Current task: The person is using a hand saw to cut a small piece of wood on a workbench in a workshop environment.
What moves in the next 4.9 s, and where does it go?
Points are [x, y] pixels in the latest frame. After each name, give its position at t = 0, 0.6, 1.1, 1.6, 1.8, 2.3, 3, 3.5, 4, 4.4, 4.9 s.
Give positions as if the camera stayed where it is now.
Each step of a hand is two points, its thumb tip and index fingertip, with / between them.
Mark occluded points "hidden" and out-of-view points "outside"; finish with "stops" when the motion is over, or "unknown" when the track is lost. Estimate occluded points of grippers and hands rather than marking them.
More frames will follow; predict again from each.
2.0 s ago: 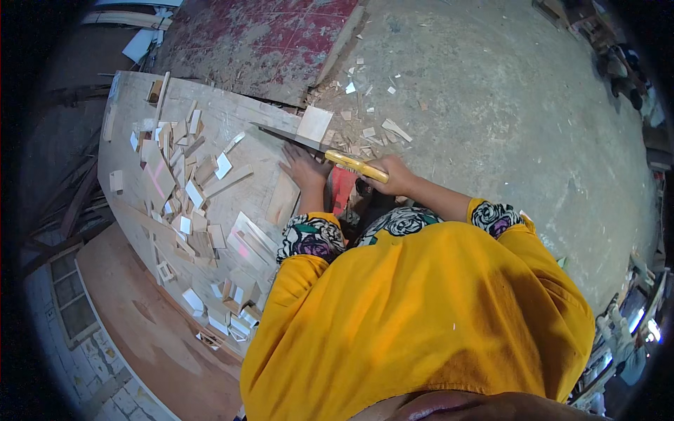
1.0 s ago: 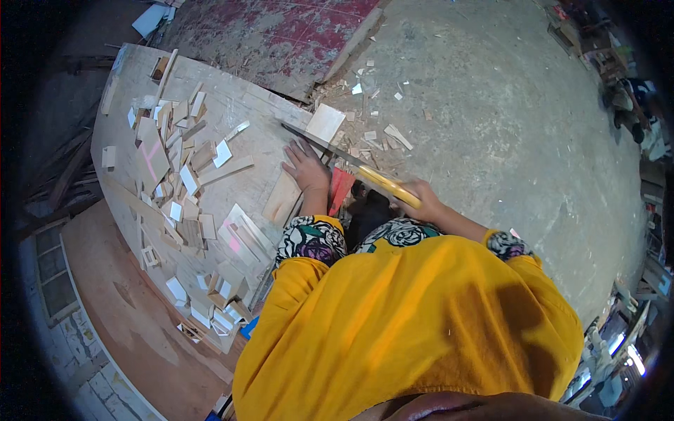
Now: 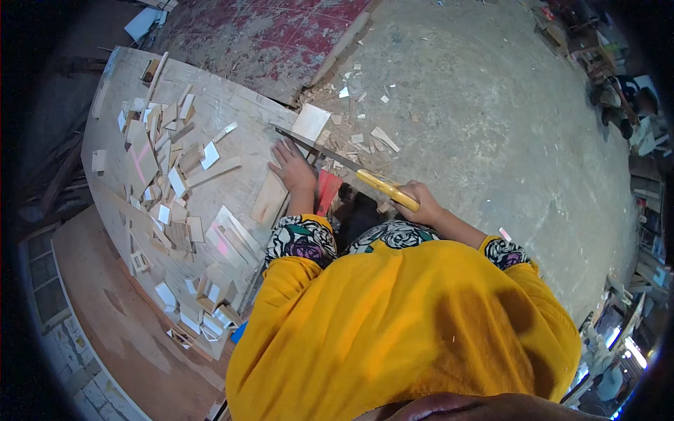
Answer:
hand saw with yellow handle: [351, 168] [336, 158] [328, 154] [321, 152] [356, 171] [338, 163] [330, 160] [344, 166] [337, 163] [327, 155] [322, 151]
right hand: [393, 204]/[395, 201] [382, 193]/[383, 187] [374, 190]/[373, 183] [363, 185]/[362, 179] [397, 208]/[397, 202] [383, 198]/[382, 189] [375, 198]/[375, 190] [389, 210]/[392, 201] [382, 205]/[382, 199] [369, 195]/[369, 187] [367, 185]/[367, 180]

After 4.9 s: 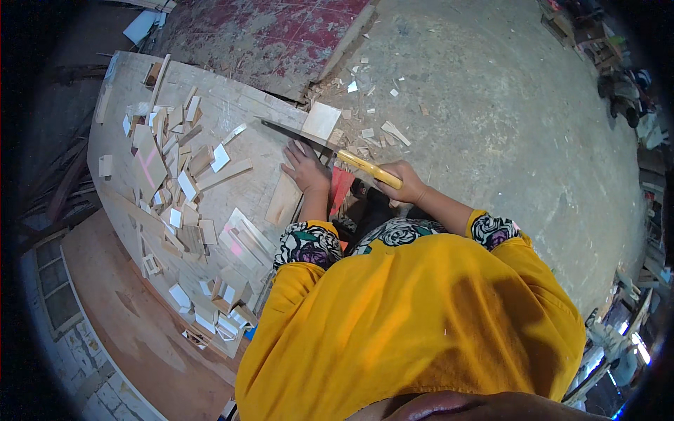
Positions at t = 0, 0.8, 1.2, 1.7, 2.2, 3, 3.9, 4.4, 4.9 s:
hand saw with yellow handle: [332, 151] [340, 158] [343, 157] [331, 155] [332, 151] [331, 154] [346, 159] [353, 176] [349, 174]
right hand: [378, 184]/[378, 179] [386, 215]/[384, 193] [386, 198]/[388, 190] [376, 193]/[378, 186] [377, 185]/[377, 178] [376, 189]/[376, 181] [388, 197]/[391, 193] [398, 216]/[401, 211] [395, 214]/[395, 207]

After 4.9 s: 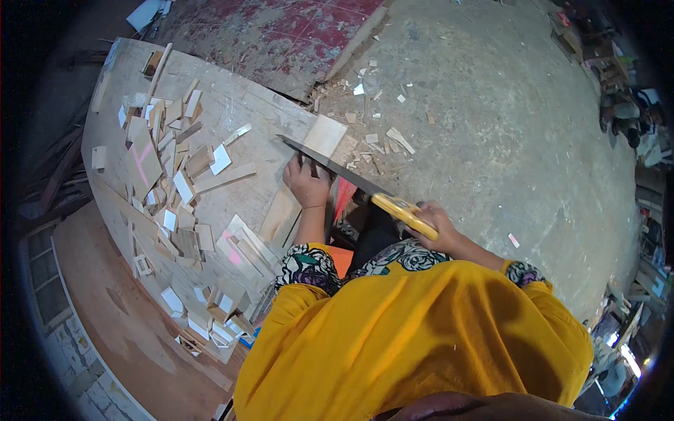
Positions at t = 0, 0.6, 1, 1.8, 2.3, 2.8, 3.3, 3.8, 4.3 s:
hand saw with yellow handle: [362, 186] [368, 192] [358, 178] [345, 176] [341, 173] [356, 177] [369, 189] [328, 170] [325, 161]
left hand: [320, 166]/[310, 155] [318, 164]/[308, 155] [313, 165]/[303, 155] [316, 172]/[303, 161] [317, 170]/[304, 160] [308, 162]/[295, 153] [318, 171]/[294, 156] [318, 172]/[298, 157] [331, 178]/[311, 161]
right hand: [407, 231]/[407, 224] [409, 232]/[411, 229] [403, 214]/[409, 209] [391, 214]/[394, 208] [388, 212]/[392, 209] [400, 211]/[406, 210] [413, 227]/[415, 223] [372, 205]/[376, 202] [371, 198]/[376, 195]

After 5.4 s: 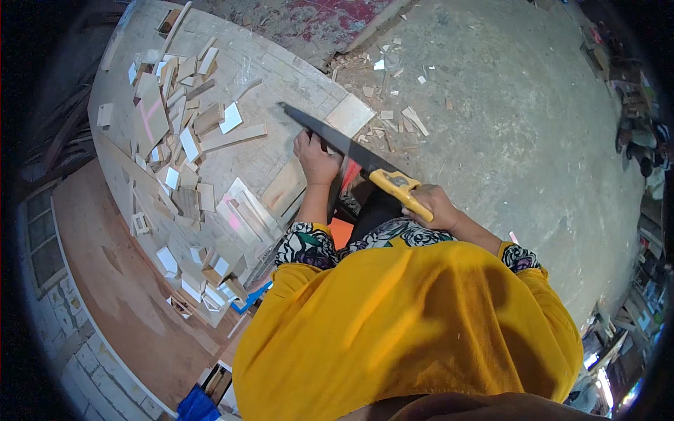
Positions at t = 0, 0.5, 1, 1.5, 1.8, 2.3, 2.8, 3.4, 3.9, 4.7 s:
hand saw with yellow handle: [361, 159] [355, 151] [366, 155] [374, 161] [358, 131] [359, 130] [359, 131] [340, 137] [339, 132] [343, 123]
pale wooden plank: [315, 154] [313, 151] [312, 149] [311, 149] [308, 146] [307, 144] [307, 143] [307, 143] [312, 145] [302, 142]
left hand: [339, 146]/[321, 128] [334, 142]/[317, 126] [332, 140]/[314, 125] [333, 139]/[314, 122] [335, 133]/[311, 114] [331, 129]/[309, 112] [330, 129]/[310, 114] [327, 135]/[310, 119] [334, 139]/[314, 121] [329, 128]/[306, 110]
right hand: [404, 211]/[411, 205] [394, 202]/[400, 195] [403, 199]/[407, 195] [411, 207]/[419, 205] [403, 173]/[406, 171] [402, 170]/[407, 170] [401, 171]/[406, 170] [382, 182]/[386, 176] [382, 180]/[385, 177] [384, 165]/[387, 162]

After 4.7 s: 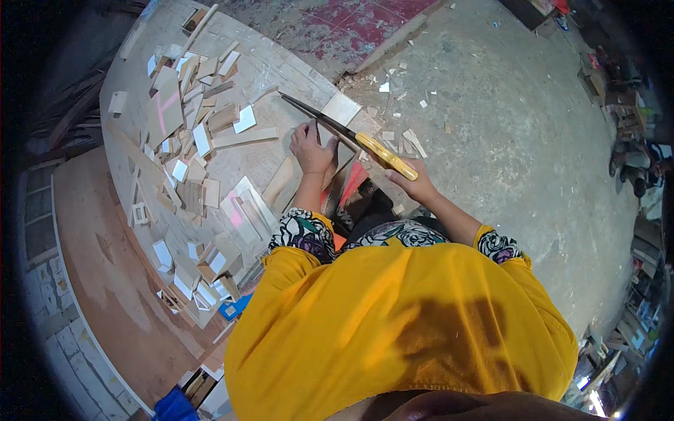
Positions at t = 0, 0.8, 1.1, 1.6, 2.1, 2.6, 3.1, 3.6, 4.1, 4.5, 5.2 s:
hand saw with yellow handle: [350, 134] [367, 172] [354, 187] [346, 186] [344, 184] [312, 164] [309, 161] [312, 166] [340, 184] [327, 170] [354, 189]
left hand: [335, 139]/[315, 121] [312, 163]/[287, 148] [308, 156]/[289, 140] [309, 160]/[291, 142] [310, 161]/[294, 146] [312, 168]/[298, 150] [312, 168]/[298, 150] [319, 169]/[304, 155] [319, 172]/[303, 154] [318, 170]/[303, 152] [324, 170]/[306, 150]
right hand: [385, 175]/[387, 173] [409, 217]/[415, 212] [396, 231]/[402, 223] [387, 235]/[391, 228] [379, 233]/[384, 226] [344, 209]/[345, 202] [345, 207]/[345, 200] [345, 208]/[345, 201] [371, 230]/[374, 225] [360, 216]/[361, 209] [386, 234]/[393, 234]

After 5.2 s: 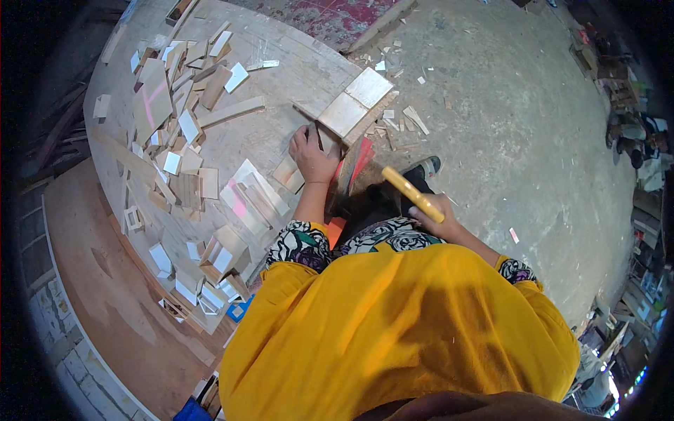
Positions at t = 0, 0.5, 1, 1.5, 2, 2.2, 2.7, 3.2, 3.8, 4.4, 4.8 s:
hand saw with yellow handle: [373, 162] [370, 156] [367, 154] [364, 152] [356, 164] [364, 157] [372, 154] [414, 129] [426, 125] [437, 132] [438, 134]
pale wooden plank: [331, 127] [331, 124] [328, 122] [328, 119] [323, 117] [324, 117] [323, 119] [326, 124] [345, 113] stops
left hand: [334, 145]/[314, 125] [334, 141]/[312, 121] [296, 143]/[280, 127] [314, 161]/[291, 141] [313, 158]/[289, 141] [314, 155]/[289, 139] [328, 137]/[304, 119] [354, 118]/[330, 99] [376, 105]/[353, 82] [380, 102]/[357, 78] [380, 102]/[356, 77]
right hand: [411, 208]/[418, 208] [408, 208]/[416, 202] [410, 210]/[418, 202] [406, 201]/[413, 196] [403, 210]/[411, 204] [407, 206]/[413, 200] [415, 200]/[421, 195] [446, 184]/[450, 182] [460, 180]/[462, 177] [467, 184]/[475, 187] [468, 185]/[477, 189]

